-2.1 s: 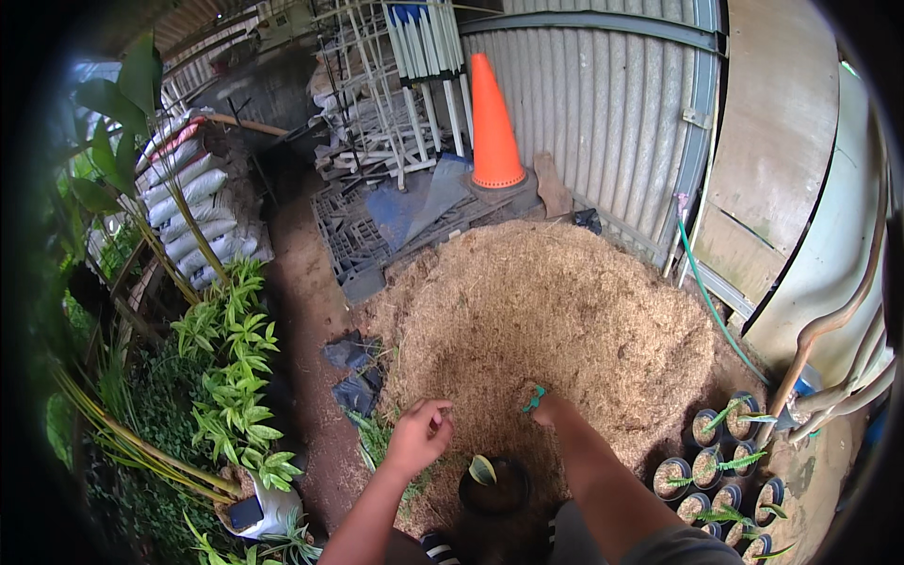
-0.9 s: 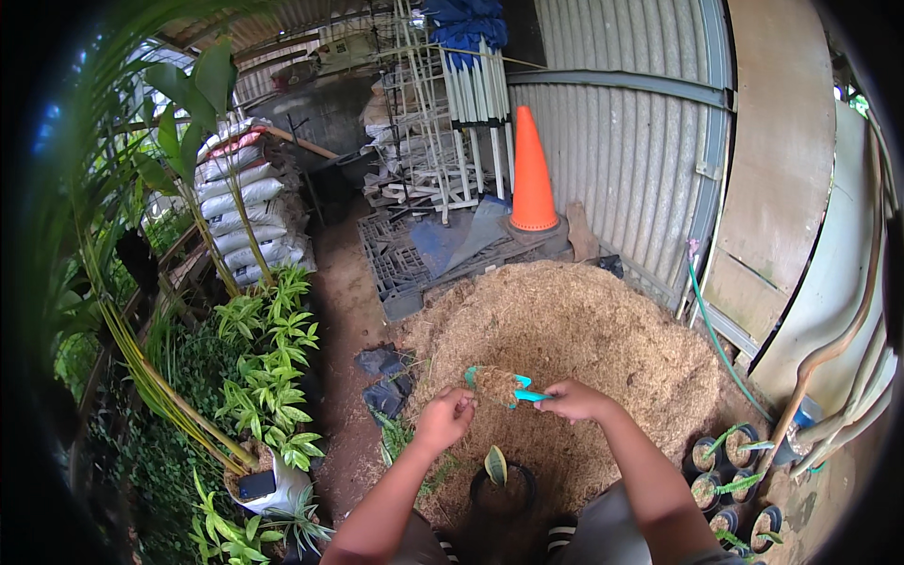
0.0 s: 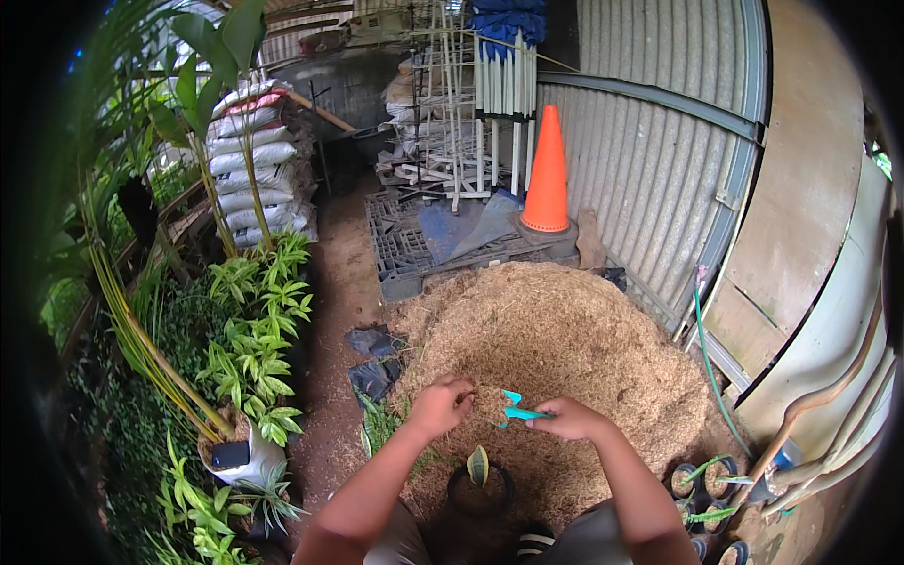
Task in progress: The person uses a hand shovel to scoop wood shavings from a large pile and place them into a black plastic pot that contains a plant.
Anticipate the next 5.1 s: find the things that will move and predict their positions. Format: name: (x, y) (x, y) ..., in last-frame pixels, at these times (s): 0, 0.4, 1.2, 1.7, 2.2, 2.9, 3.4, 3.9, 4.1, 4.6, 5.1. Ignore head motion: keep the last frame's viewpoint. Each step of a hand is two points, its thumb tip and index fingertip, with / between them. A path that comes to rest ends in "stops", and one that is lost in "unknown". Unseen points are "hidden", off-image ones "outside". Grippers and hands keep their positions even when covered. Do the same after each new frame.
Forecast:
teal hand shovel: (506, 408) (506, 408) (538, 442) (523, 464) (525, 462) (516, 475) (508, 485) (522, 476) (499, 498) (500, 498) (542, 418)
left hand: (468, 399)/(468, 390) (465, 399)/(464, 395) (482, 451)/(480, 431) (481, 460)/(484, 443) (482, 459)/(485, 443) (470, 469)/(474, 454) (464, 470)/(467, 467) (476, 473)/(481, 468) (473, 474)/(479, 468) (480, 468)/(477, 461) (448, 511)/(444, 505)
right hand: (528, 424)/(537, 428) (530, 422)/(539, 428) (560, 444)/(570, 446) (542, 463)/(554, 461) (548, 460)/(555, 460) (535, 476)/(543, 477) (525, 482)/(535, 484) (545, 473)/(550, 477) (525, 499)/(529, 502) (529, 502)/(532, 503) (570, 428)/(572, 431)

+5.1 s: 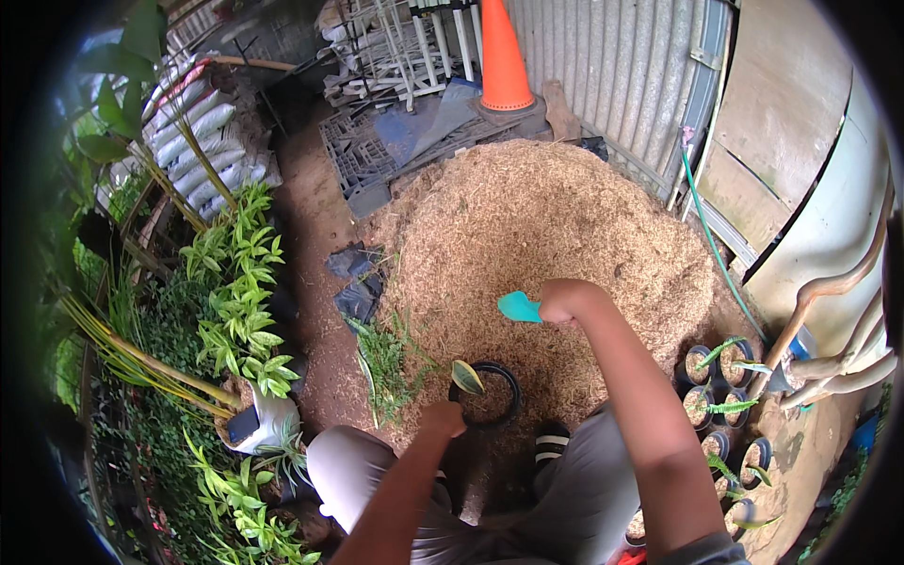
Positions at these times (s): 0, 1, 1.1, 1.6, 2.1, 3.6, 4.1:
teal hand shovel: (525, 308) (532, 316) (538, 318) (537, 317) (538, 313) (520, 312) (492, 285)
left hand: (456, 424)/(451, 418) (456, 413)/(455, 414) (438, 405)/(437, 405) (483, 421)/(472, 417) (483, 416)/(471, 419) (408, 316)/(407, 297) (404, 324)/(400, 304)
right hand: (558, 316)/(562, 319) (553, 320)/(558, 325) (559, 322)/(564, 326) (564, 323)/(568, 328) (563, 316)/(567, 322) (535, 328)/(540, 327) (490, 295)/(494, 298)

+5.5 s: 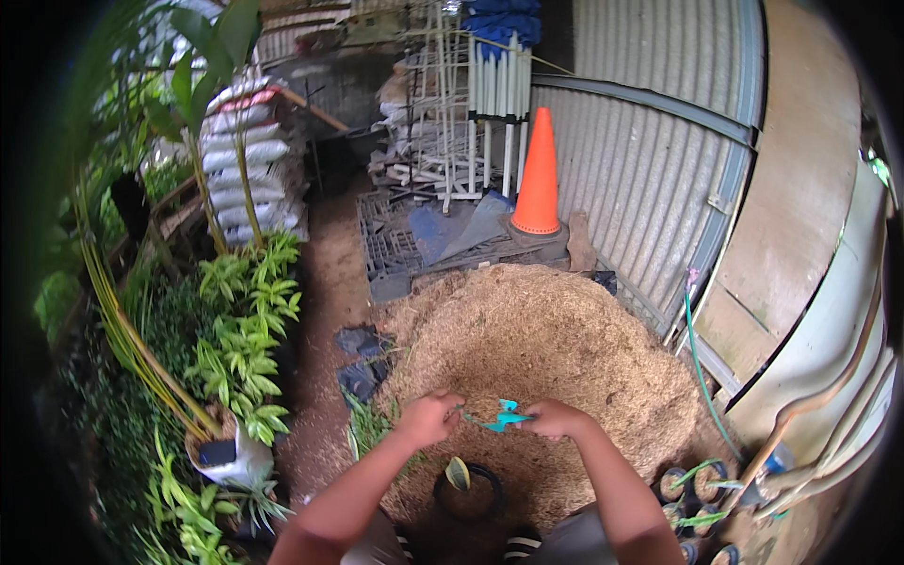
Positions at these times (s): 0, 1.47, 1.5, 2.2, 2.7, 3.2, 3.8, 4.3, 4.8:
teal hand shovel: (501, 415) (517, 442) (516, 445) (537, 429) (548, 413) (507, 394) (535, 342) (508, 382) (480, 413)
left hand: (457, 415)/(461, 402) (466, 471)/(445, 460) (465, 474)/(446, 461) (458, 458)/(455, 441) (450, 441)/(447, 424) (452, 436)/(447, 416) (450, 424)/(451, 408) (449, 414)/(452, 405) (452, 404)/(455, 393)
right hand: (517, 426)/(528, 429) (535, 448)/(548, 446) (534, 450)/(548, 448) (556, 442)/(564, 434) (558, 427)/(564, 420) (495, 406)/(510, 406) (539, 367)/(542, 376) (517, 402)/(523, 409) (500, 430)/(509, 432)

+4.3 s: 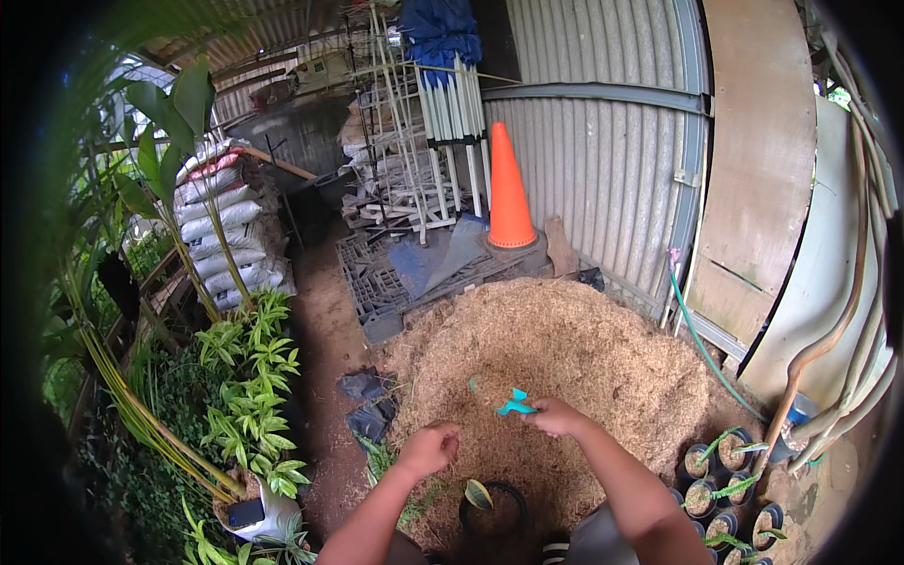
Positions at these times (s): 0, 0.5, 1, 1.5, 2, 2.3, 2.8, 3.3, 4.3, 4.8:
teal hand shovel: (508, 401) (486, 436) (485, 431) (481, 436) (485, 433) (495, 426) (502, 418) (496, 422) (504, 428) (512, 423)
left hand: (457, 443)/(459, 433) (458, 433)/(458, 422) (458, 431)/(455, 423) (463, 435)/(462, 429) (449, 425)/(448, 422) (441, 421)/(440, 416) (476, 442)/(458, 444) (447, 433)/(445, 433) (450, 441)/(441, 424) (427, 432)/(423, 417)
right hand: (521, 419)/(529, 424) (509, 449)/(519, 449) (509, 445)/(520, 442) (504, 450)/(515, 445) (506, 446)/(517, 443) (516, 438)/(526, 437) (520, 430)/(536, 435) (516, 434)/(527, 437) (529, 434)/(542, 438) (538, 427)/(550, 431)

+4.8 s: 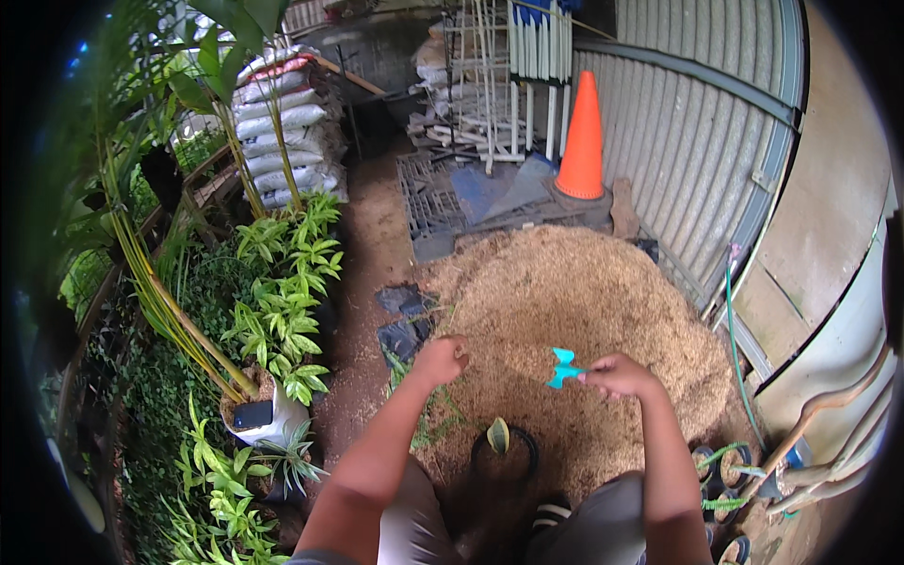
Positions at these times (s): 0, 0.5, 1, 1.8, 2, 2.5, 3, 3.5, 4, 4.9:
teal hand shovel: (555, 367) (571, 418) (543, 435) (541, 445) (532, 459) (557, 414) (574, 405) (544, 414) (527, 435) (558, 406)
left hand: (466, 358)/(465, 342) (494, 429)/(495, 424) (498, 434)/(502, 431) (494, 435)/(498, 432) (496, 435)/(501, 430) (487, 401)/(479, 394) (532, 490)/(522, 484) (510, 477)/(497, 473) (495, 472)/(488, 470) (520, 458)/(507, 449)
right hand: (580, 378)/(588, 385) (593, 418)/(602, 420) (566, 432)/(575, 425) (551, 445)/(564, 445) (543, 454)/(557, 453) (573, 414)/(581, 416) (589, 413)/(597, 414) (569, 417)/(572, 414) (544, 435)/(545, 436) (575, 409)/(574, 412)

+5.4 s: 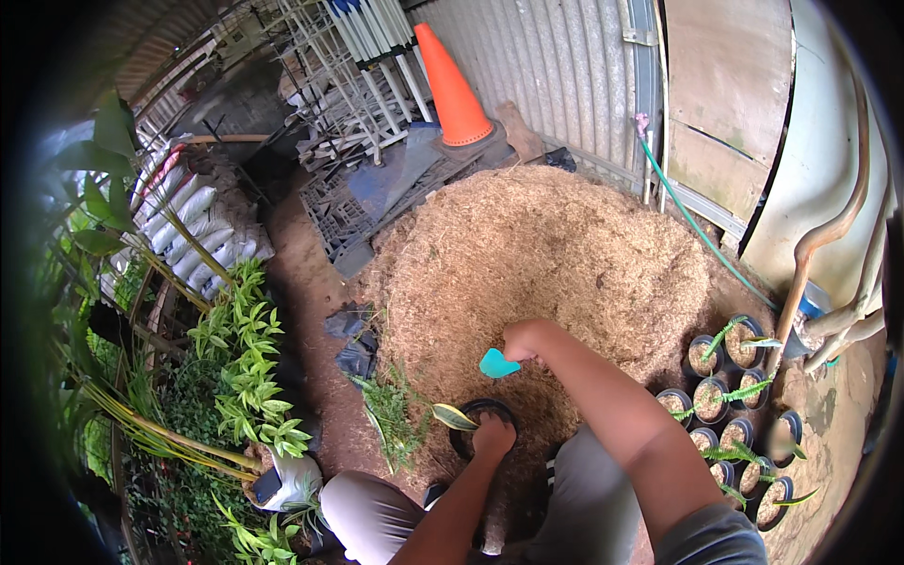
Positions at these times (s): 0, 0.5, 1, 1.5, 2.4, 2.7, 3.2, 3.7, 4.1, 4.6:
teal hand shovel: (501, 363) (521, 354) (504, 345) (472, 336) (446, 274) (457, 343) (480, 350) (506, 385) (515, 273) (613, 376)
left hand: (507, 421)/(493, 418) (384, 348)/(369, 344) (383, 368)/(382, 366) (389, 370)/(384, 367) (403, 371)/(403, 362) (418, 358)/(415, 346) (425, 366)/(419, 360) (453, 407)/(440, 393) (440, 397)/(428, 382) (447, 399)/(443, 382)
right hand: (524, 357)/(526, 360) (536, 345)/(545, 351) (520, 349)/(538, 350) (473, 347)/(485, 345) (468, 294)/(484, 300) (479, 350)/(499, 352) (506, 350)/(527, 354) (528, 379)/(542, 374) (547, 291)/(555, 299) (627, 385)/(639, 387)

